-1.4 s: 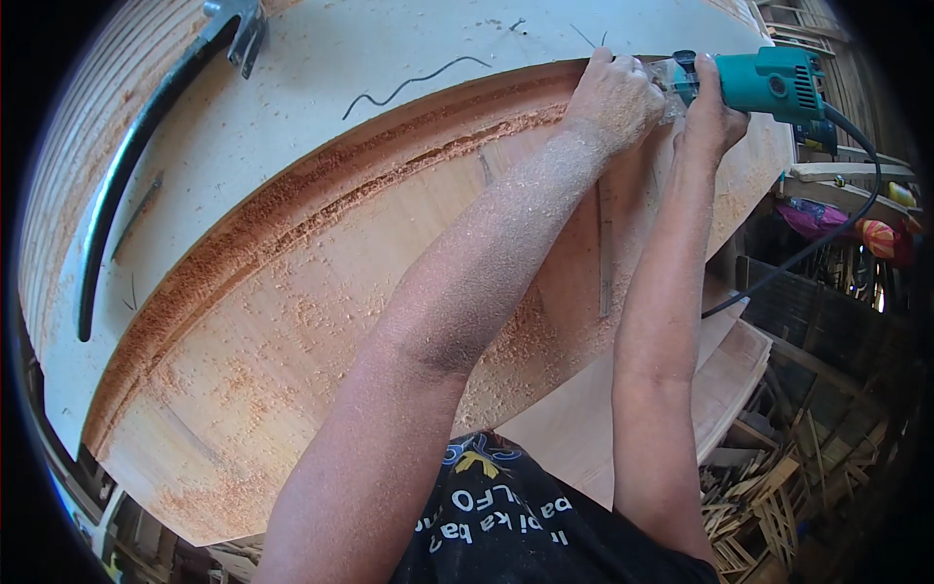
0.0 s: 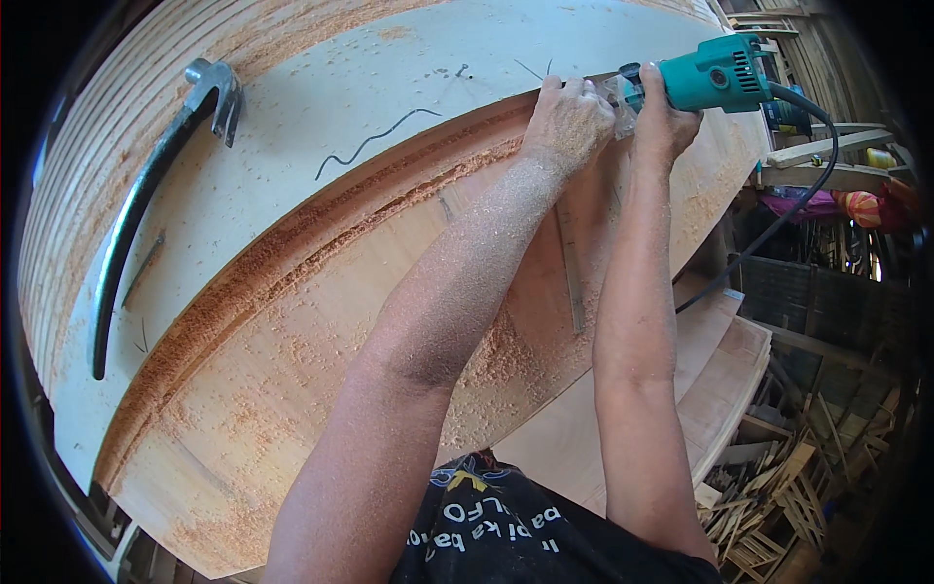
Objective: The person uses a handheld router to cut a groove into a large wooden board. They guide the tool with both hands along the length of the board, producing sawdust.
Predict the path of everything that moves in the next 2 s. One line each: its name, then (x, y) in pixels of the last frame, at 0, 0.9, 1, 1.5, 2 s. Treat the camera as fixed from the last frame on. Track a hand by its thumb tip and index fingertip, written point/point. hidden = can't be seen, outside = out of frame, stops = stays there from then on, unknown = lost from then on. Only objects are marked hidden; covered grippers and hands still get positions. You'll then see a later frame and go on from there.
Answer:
left hand: (588, 118)/(589, 105) (604, 110)/(603, 100) (605, 110)/(604, 100) (601, 98)/(605, 93) (549, 154)/(551, 128)
right hand: (647, 63)/(673, 78) (652, 62)/(679, 83) (654, 63)/(680, 84) (659, 62)/(680, 80) (667, 58)/(678, 77)

